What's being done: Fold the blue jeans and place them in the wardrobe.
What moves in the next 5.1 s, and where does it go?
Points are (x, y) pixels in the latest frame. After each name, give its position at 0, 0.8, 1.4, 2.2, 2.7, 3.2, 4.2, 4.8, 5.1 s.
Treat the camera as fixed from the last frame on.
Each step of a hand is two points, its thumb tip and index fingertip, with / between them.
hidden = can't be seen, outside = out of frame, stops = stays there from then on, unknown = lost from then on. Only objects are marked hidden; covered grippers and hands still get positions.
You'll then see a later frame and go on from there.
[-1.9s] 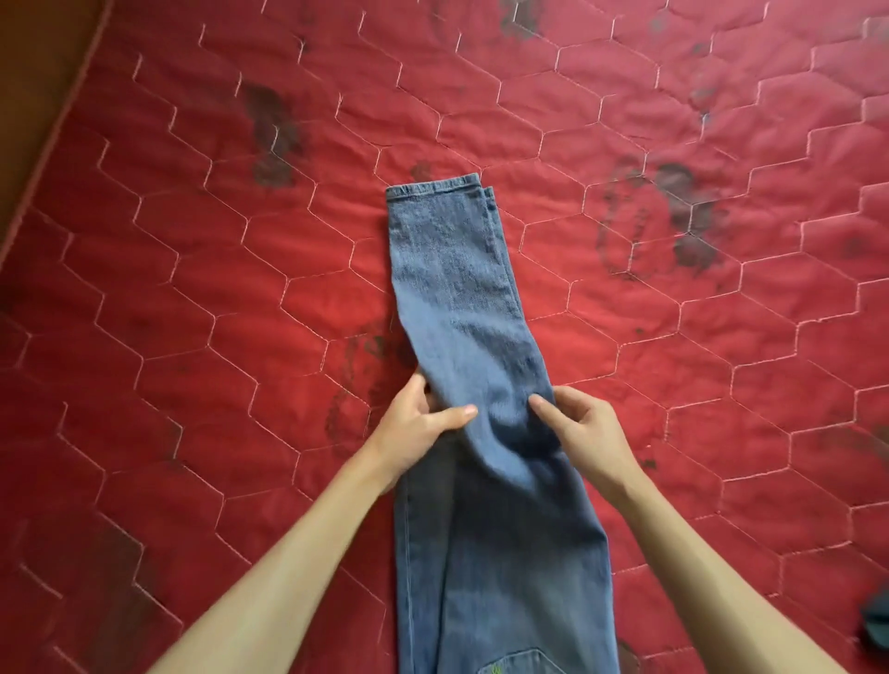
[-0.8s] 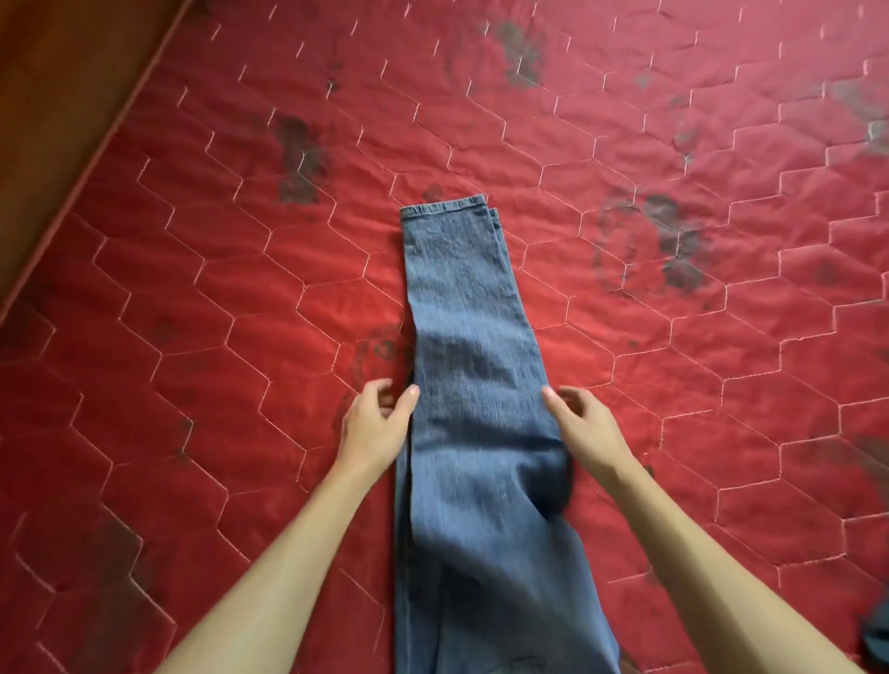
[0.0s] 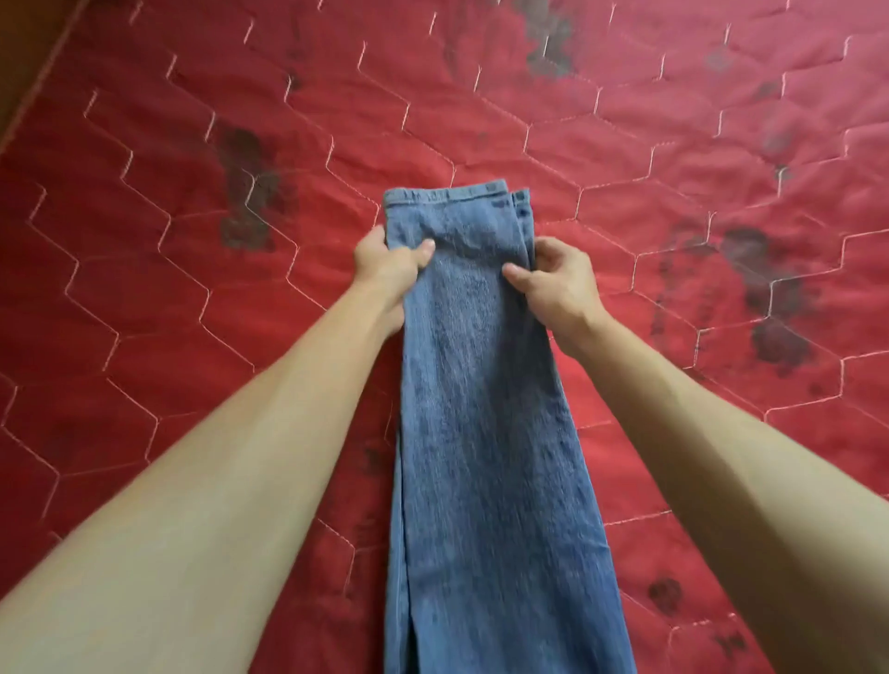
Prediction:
blue jeans: (500, 570) (516, 662) outside outside outside outside outside outside outside
left hand: (431, 254)/(422, 240) outside outside outside outside outside outside outside outside
right hand: (507, 274)/(505, 255) outside outside outside outside outside outside outside outside

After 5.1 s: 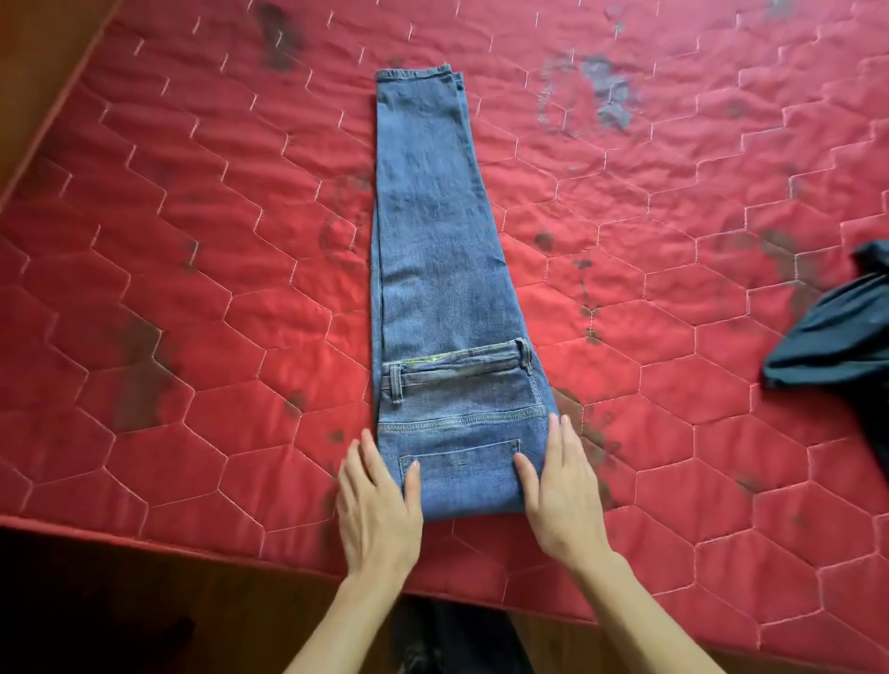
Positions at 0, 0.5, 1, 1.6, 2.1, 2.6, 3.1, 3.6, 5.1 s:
blue jeans: (449, 320) (446, 389) (432, 334) (440, 319) (439, 342) (444, 349) (431, 502) (413, 367) (420, 351)
left hand: (413, 464)/(369, 432) (367, 520)/(353, 476) (331, 319)/(356, 356) (398, 388)/(355, 372) (447, 389)/(433, 341) (399, 398)/(349, 378) (378, 551)/(309, 504) (289, 335)/(334, 366) (402, 343)/(334, 339)
right hand: (520, 453)/(552, 419) (527, 526)/(571, 458) (566, 323)/(536, 348) (501, 377)/(530, 359) (465, 373)/(486, 329) (496, 399)/(522, 392) (496, 559)/(507, 575) (476, 357)/(487, 348) (457, 353)/(500, 334)

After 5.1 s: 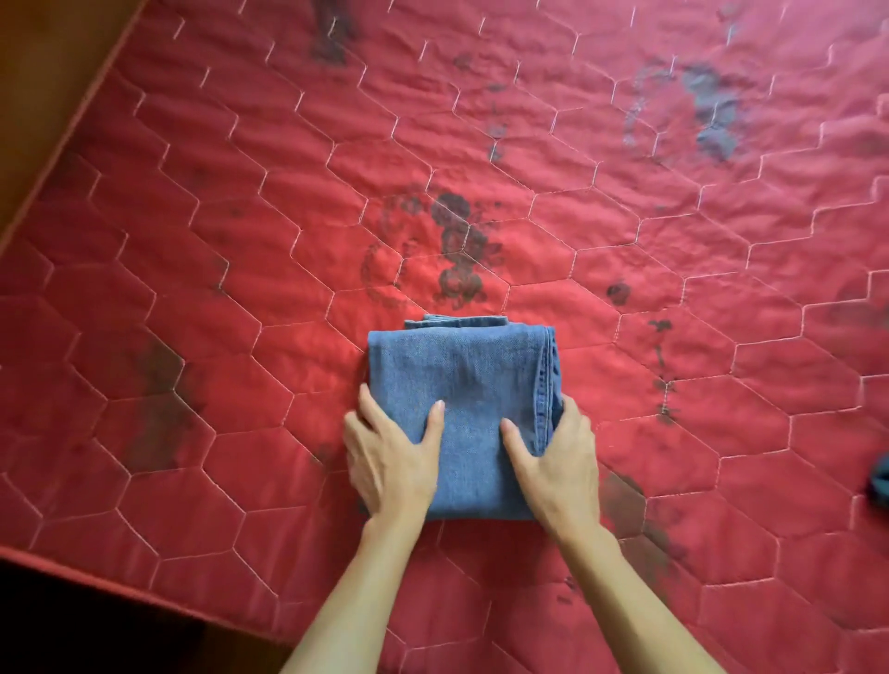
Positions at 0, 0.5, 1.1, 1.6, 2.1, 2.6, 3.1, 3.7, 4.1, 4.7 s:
blue jeans: (465, 417) (466, 555) hidden hidden hidden hidden hidden hidden hidden hidden
left hand: (446, 408)/(370, 391) (409, 524)/(413, 514) unknown
right hand: (508, 425)/(558, 403) (563, 594)/(547, 565) unknown

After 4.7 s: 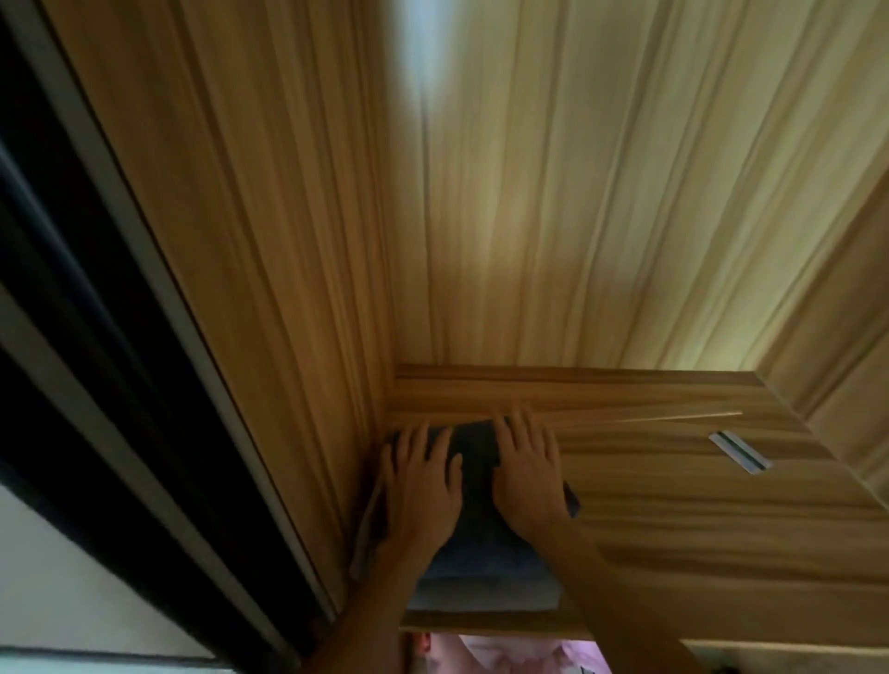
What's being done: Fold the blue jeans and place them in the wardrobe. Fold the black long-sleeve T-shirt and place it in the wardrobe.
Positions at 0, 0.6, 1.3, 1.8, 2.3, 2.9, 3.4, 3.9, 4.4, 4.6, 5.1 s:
blue jeans: (475, 500) (473, 510) (480, 523) (480, 523) hidden hidden hidden hidden hidden hidden hidden
left hand: (454, 458)/(442, 435) (444, 536)/(421, 496) outside outside unknown
right hand: (491, 465)/(501, 415) (506, 514)/(512, 477) outside outside unknown

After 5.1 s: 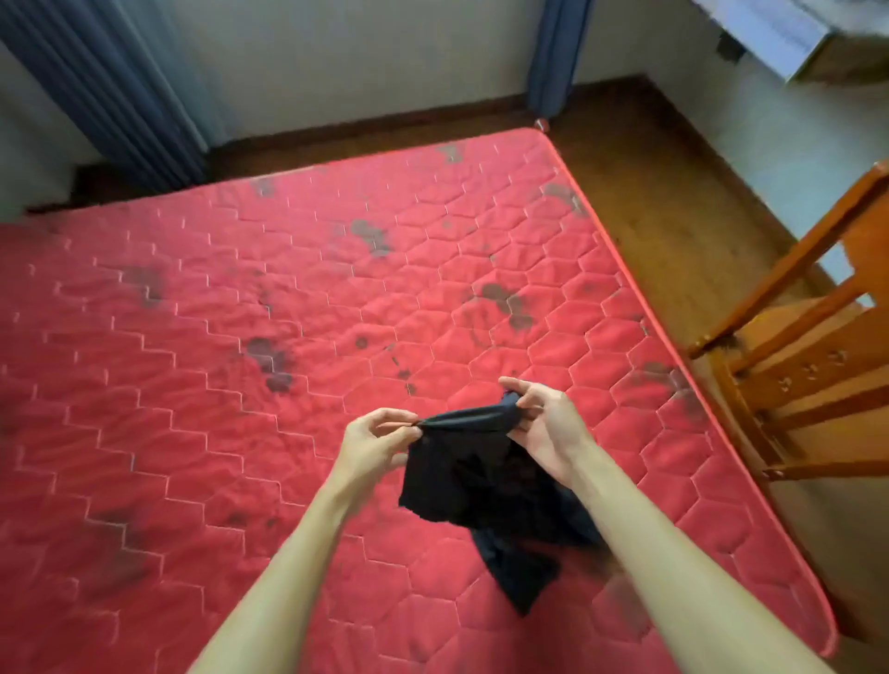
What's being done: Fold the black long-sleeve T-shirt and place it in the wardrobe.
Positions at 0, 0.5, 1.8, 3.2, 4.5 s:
black long-sleeve T-shirt: (486, 486) (452, 350) (151, 398) (247, 433) (139, 223)
left hand: (415, 440)/(416, 429) outside unknown
right hand: (520, 410)/(498, 388) (658, 95)/(668, 118) unknown

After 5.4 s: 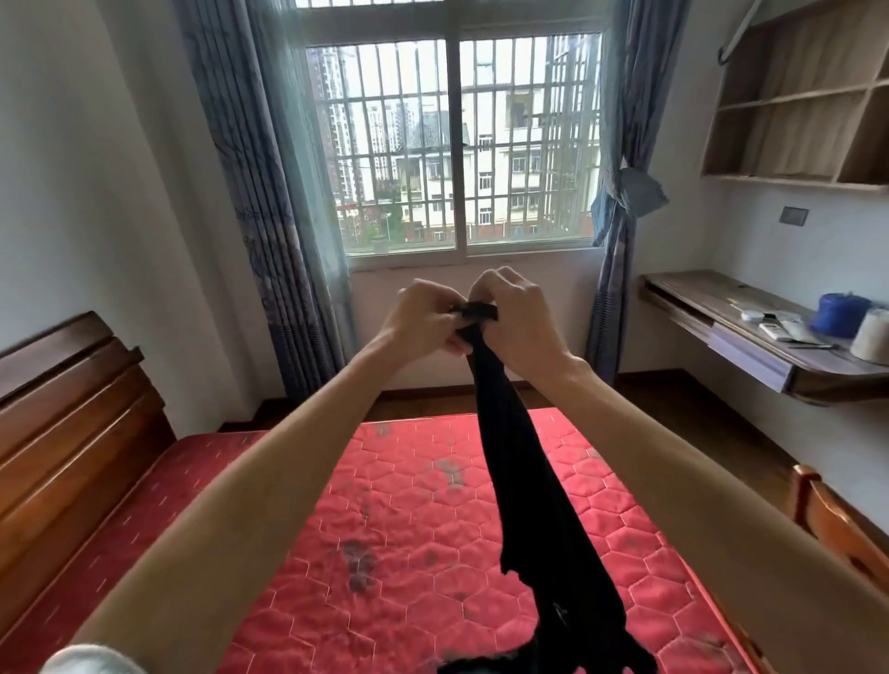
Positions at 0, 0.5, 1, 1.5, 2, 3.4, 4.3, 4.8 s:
black long-sleeve T-shirt: (549, 535) (437, 467) (384, 483) (404, 423) (404, 301) outside outside outside
left hand: (461, 321)/(471, 322) (347, 247)/(358, 253) (180, 334)/(205, 329) (259, 332)/(266, 320) (234, 206)/(246, 186) outside outside outside
right hand: (486, 320)/(476, 307) (526, 439)/(523, 432) (594, 410)/(594, 406) (526, 329)/(521, 321) (544, 221)/(530, 197) outside outside outside

